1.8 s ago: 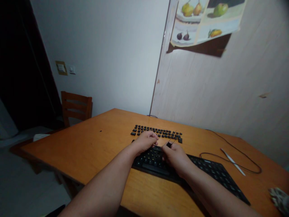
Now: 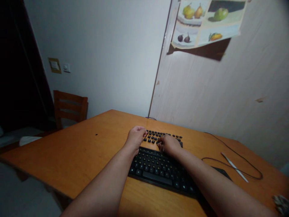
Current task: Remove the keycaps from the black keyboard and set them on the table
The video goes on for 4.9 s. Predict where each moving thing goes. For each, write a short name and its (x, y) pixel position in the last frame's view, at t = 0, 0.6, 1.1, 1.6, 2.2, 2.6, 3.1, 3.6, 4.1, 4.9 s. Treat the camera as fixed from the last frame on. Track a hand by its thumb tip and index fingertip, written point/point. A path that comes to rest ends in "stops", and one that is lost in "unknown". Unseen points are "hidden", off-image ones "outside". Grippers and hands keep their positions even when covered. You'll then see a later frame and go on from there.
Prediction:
wire keycap puller: (163, 143) (158, 142) (162, 137) (179, 146) (168, 159) (167, 157) (171, 152) (179, 146) (179, 144) (170, 145)
black keycap: hidden hidden hidden hidden hidden hidden (164, 157) (166, 154) (164, 151) (165, 144)
left hand: (147, 131)/(146, 131) (147, 132)/(146, 131) (147, 132)/(146, 130) (149, 133)/(148, 131) (151, 135)/(150, 133) (153, 137)/(154, 136) (160, 148)/(162, 148) (162, 153)/(165, 152) (164, 154)/(164, 146) (152, 135)/(150, 132)
right hand: (160, 145)/(159, 143) (155, 143)/(155, 141) (159, 139)/(158, 136) (168, 152)/(171, 152) (163, 165)/(163, 170) (161, 163)/(163, 166) (163, 155)/(165, 160) (170, 147)/(173, 155) (172, 144)/(168, 140) (166, 146)/(166, 144)

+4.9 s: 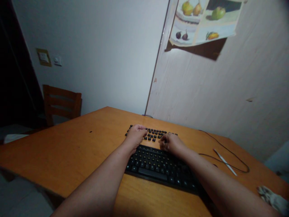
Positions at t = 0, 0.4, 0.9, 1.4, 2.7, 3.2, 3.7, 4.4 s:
wire keycap puller: (166, 142) (174, 133) (168, 140) (166, 132) (163, 136) (162, 137) (175, 131) (178, 151)
black keycap: (161, 141) (166, 143) (165, 142) (156, 136) (156, 135) (158, 140) stops
left hand: (148, 132)/(146, 130) (149, 133)/(148, 131) (150, 134)/(150, 133) (155, 139)/(155, 136) (153, 136)/(152, 131) (149, 133)/(148, 129) (150, 133)/(149, 131) (153, 136)/(153, 136)
right hand: (162, 143)/(162, 141) (168, 132)/(168, 133) (166, 145)/(168, 146) (158, 135)/(160, 140) (158, 138)/(156, 135) (161, 144)/(160, 143) (172, 130)/(169, 136) (171, 156)/(169, 155)

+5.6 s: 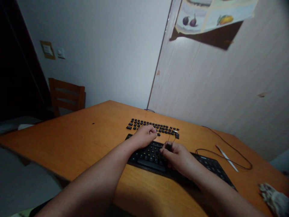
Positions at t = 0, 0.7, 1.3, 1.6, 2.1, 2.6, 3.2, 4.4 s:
wire keycap puller: (168, 146) (173, 145) (179, 140) (175, 142) (170, 147) (174, 136) (168, 136) (177, 153)
black keycap: hidden (164, 152) (164, 145) (162, 142) (161, 142) (167, 135) (163, 135) (163, 135)
left hand: (155, 137)/(156, 137) (158, 139)/(157, 139) (164, 143)/(166, 141) (161, 143)/(162, 139) (161, 143)/(163, 134) (151, 125)/(150, 122) (151, 126)/(150, 123) (156, 134)/(157, 133)
right hand: (160, 150)/(164, 154) (164, 150)/(165, 154) (169, 138)/(168, 142) (169, 139)/(164, 135) (164, 146)/(163, 142) (169, 138)/(168, 135) (166, 136)/(165, 135) (169, 157)/(169, 159)

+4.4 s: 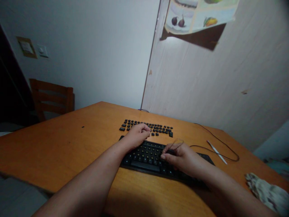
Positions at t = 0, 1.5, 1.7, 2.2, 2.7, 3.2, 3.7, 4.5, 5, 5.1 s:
wire keycap puller: (171, 151) (172, 146) (175, 145) (167, 152) (170, 136) (166, 136) (182, 135) (176, 151) stops
black keycap: hidden (159, 145) (158, 145) (158, 145) (164, 134) (161, 134) stops
left hand: (150, 134)/(150, 133) (158, 147)/(159, 145) (156, 147)/(158, 143) (158, 148)/(160, 140) (148, 129)/(147, 125) (147, 130)/(148, 126) (149, 132)/(149, 129) (151, 137)/(153, 135) stops
right hand: (162, 157)/(163, 159) (163, 145)/(162, 149) (167, 143)/(162, 139) (161, 150)/(157, 146) (165, 137)/(165, 135) (162, 136)/(161, 136) (173, 134)/(171, 137) (168, 153)/(170, 156) stops

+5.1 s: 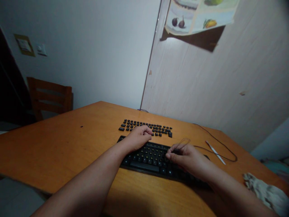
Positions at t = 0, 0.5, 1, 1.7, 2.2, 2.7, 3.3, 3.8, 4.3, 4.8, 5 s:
wire keycap puller: (177, 152) (174, 151) (182, 144) (175, 150) (170, 154) (177, 138) (170, 137) (193, 135) (199, 136) (206, 135) (207, 134)
black keycap: hidden (165, 157) (169, 155) (160, 146) (160, 146) (169, 137) (164, 136) stops
left hand: (152, 137)/(152, 135) (152, 138)/(153, 137) (156, 145)/(157, 144) (162, 148)/(160, 144) (159, 149)/(161, 139) (150, 131)/(149, 125) (147, 129)/(147, 126) (145, 128)/(145, 125) (136, 113)/(134, 111) (157, 125)/(157, 124) (157, 130)/(159, 130)
right hand: (166, 155)/(169, 158) (167, 156)/(166, 157) (172, 148)/(175, 152) (166, 149)/(163, 148) (164, 152)/(159, 145) (172, 140)/(171, 138) (166, 137)/(165, 136) (183, 132)/(179, 134) (192, 133)/(189, 136) (201, 131)/(194, 135) (202, 130)/(196, 134)

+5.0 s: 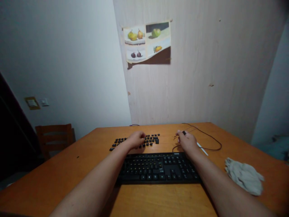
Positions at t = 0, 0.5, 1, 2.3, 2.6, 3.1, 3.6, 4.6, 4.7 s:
wire keycap puller: (184, 133) (183, 133) (183, 134) (180, 135) (180, 134) (180, 134) (178, 135) (157, 157) (157, 158)
right hand: (178, 131)/(177, 135) (178, 131)/(176, 136) (177, 131)/(176, 138) (175, 132)/(175, 140) (174, 132)/(174, 139) (174, 132)/(174, 140) (171, 133)/(172, 139) (151, 163)/(153, 166) (151, 164)/(152, 168)

